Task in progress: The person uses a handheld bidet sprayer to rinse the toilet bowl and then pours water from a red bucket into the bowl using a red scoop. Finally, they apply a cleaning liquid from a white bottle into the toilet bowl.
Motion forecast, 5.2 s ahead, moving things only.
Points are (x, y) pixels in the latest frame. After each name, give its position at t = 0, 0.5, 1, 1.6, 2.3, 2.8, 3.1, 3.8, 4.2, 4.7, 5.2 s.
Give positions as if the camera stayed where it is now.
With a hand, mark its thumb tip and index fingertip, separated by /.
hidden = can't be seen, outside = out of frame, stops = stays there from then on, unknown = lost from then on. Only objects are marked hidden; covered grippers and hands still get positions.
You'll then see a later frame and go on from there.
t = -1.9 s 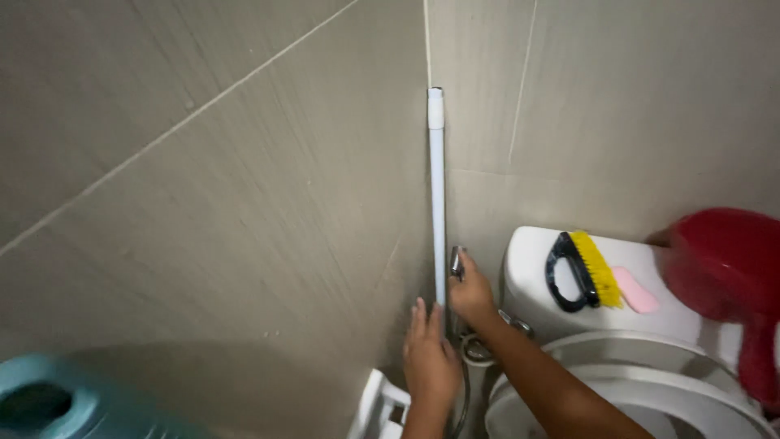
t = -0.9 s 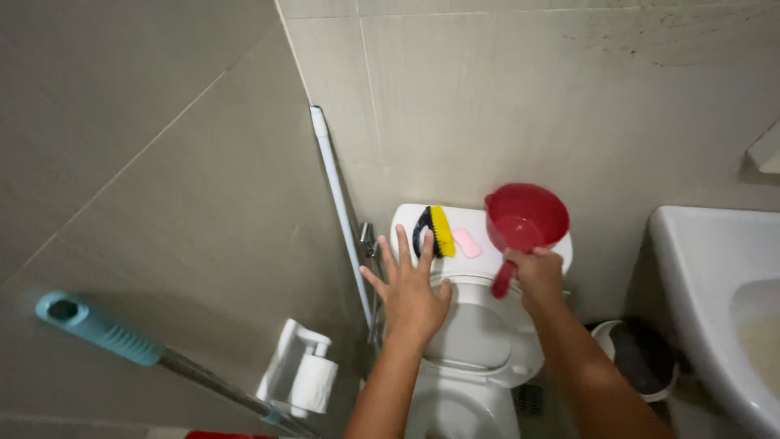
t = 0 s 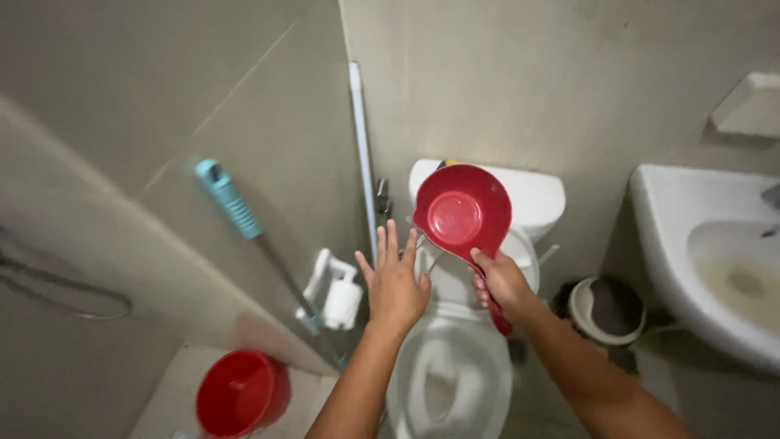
red water scoop: (463, 216) (388, 310) (359, 395) outside outside outside (216, 437) (251, 428) (233, 420) (252, 394) (274, 383)
left hand: (425, 278)/(410, 230) (335, 367)/(317, 314) outside/(283, 414) outside outside outside outside outside/(110, 417) outside/(133, 408) (182, 436)/(166, 400) (191, 432)/(174, 403)
right hand: (476, 251)/(475, 269) (395, 375)/(404, 372) outside outside outside outside outside outside outside (257, 431)/(268, 420) (275, 409)/(290, 400)

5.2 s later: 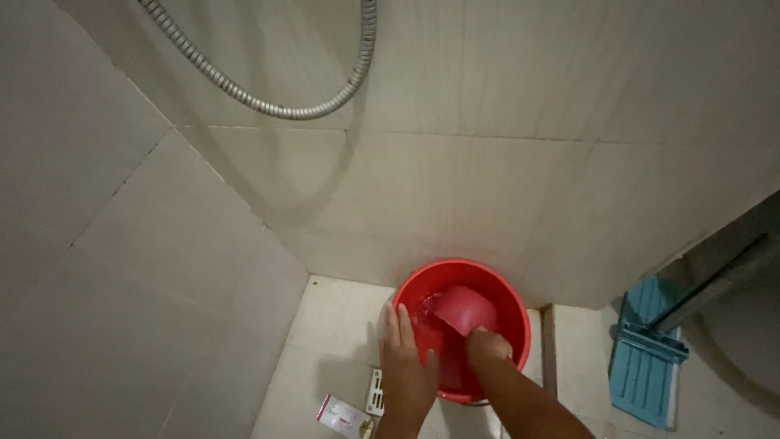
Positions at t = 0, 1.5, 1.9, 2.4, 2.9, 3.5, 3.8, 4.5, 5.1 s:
red water scoop: (464, 312) outside outside hidden outside outside hidden hidden outside
left hand: (431, 351)/(396, 307) outside outside unknown
right hand: (475, 345)/(487, 335) outside outside unknown

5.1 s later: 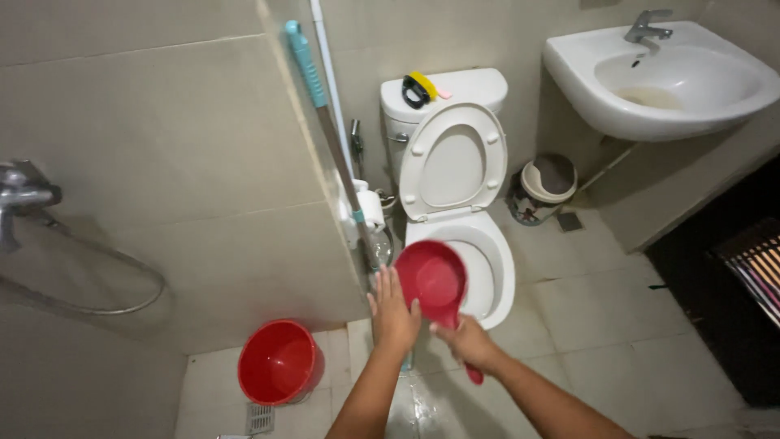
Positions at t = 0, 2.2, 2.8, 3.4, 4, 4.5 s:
red water scoop: (431, 280) (311, 337) (309, 344) (285, 343) (307, 330) (370, 284)
red plastic bucket: (280, 362) hidden (293, 365) (289, 391) (315, 414) (357, 370)
right hand: (433, 325)/(441, 333) (323, 367)/(323, 355) (327, 374)/(326, 361) (311, 378)/(309, 364) (341, 367)/(345, 364) (414, 325)/(418, 320)

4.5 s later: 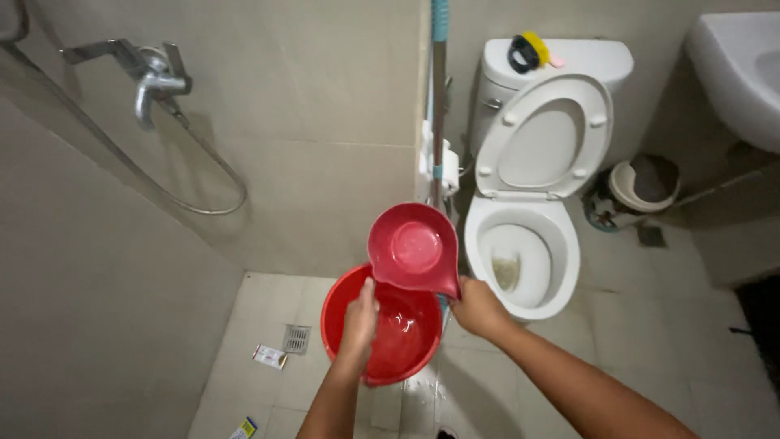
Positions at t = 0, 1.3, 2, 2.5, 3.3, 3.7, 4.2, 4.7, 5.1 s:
red water scoop: (414, 249) (496, 319) (520, 364) (540, 377) (513, 384) (487, 366) (480, 366) (469, 374) (497, 381)
red plastic bucket: (385, 326) (428, 357) (451, 377) (470, 373) (492, 377) stops
left hand: (365, 280)/(369, 313) (454, 318)/(445, 340) (468, 351)/(472, 354) (483, 354)/(488, 365) (489, 379)/(475, 345) (478, 377)/(473, 341) (459, 378)/(452, 347) (465, 378)/(455, 346) (493, 375)/(478, 339)
right hand: (448, 298)/(453, 295) (530, 377)/(537, 363) (549, 407)/(558, 407) (563, 412)/(573, 427) (537, 418)/(543, 413) (509, 405)/(510, 396) (488, 394)/(490, 394) (475, 393)/(479, 401) (514, 409)/(516, 422)

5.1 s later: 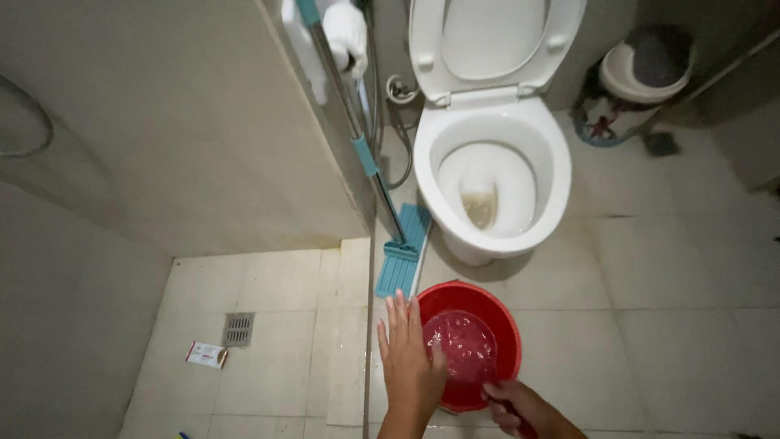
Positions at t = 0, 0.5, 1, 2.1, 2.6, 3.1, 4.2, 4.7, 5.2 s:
red water scoop: (462, 349) (540, 284) (586, 203) (474, 310) (461, 315) (449, 323) (562, 205) (605, 107) (476, 291)
left hand: (435, 346)/(410, 299) (470, 322)/(443, 266) (481, 299)/(461, 240) (453, 299)/(442, 245) (435, 306)/(422, 262) (433, 309)/(416, 265) (486, 280)/(461, 224) (482, 280)/(460, 223) (451, 295)/(436, 241)
right hand: (485, 381)/(489, 397) (567, 329)/(576, 355) (562, 251)/(572, 265) (486, 356)/(490, 356) (466, 351)/(468, 351) (455, 346)/(460, 353) (555, 249)/(561, 260) (594, 211)/(605, 192) (505, 342)/(505, 340)

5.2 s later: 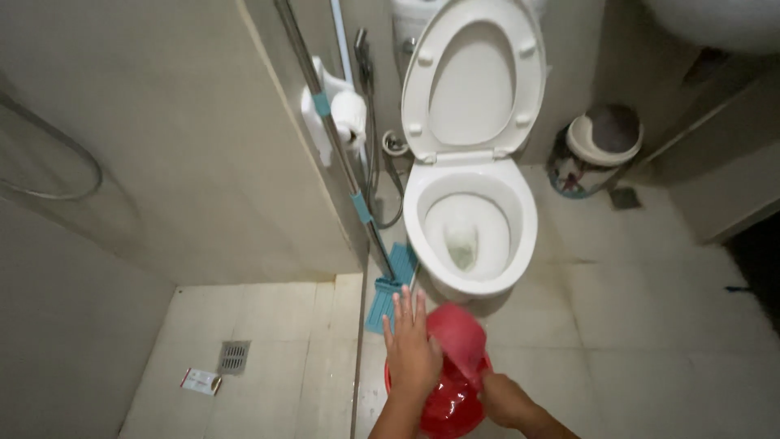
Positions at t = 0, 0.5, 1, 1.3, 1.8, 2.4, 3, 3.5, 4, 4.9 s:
red water scoop: (457, 338) (452, 361) (443, 357) (444, 359) (453, 372) (507, 284) (552, 182) (513, 207) (445, 357) (435, 378)
left hand: (428, 341)/(416, 292) (415, 352)/(403, 308) (407, 350)/(395, 312) (404, 347)/(392, 311) (427, 330)/(415, 292) (465, 287)/(448, 231) (462, 274)/(438, 218) (446, 291)/(422, 234) (421, 318)/(406, 269) (411, 339)/(396, 295)
right hand: (483, 387)/(483, 385) (466, 396)/(467, 395) (457, 389)/(458, 386) (449, 383)/(455, 374) (461, 384)/(462, 391) (520, 323)/(526, 338) (539, 243)/(553, 234) (520, 274)/(520, 264) (462, 402)/(465, 390) (431, 395)/(432, 396)

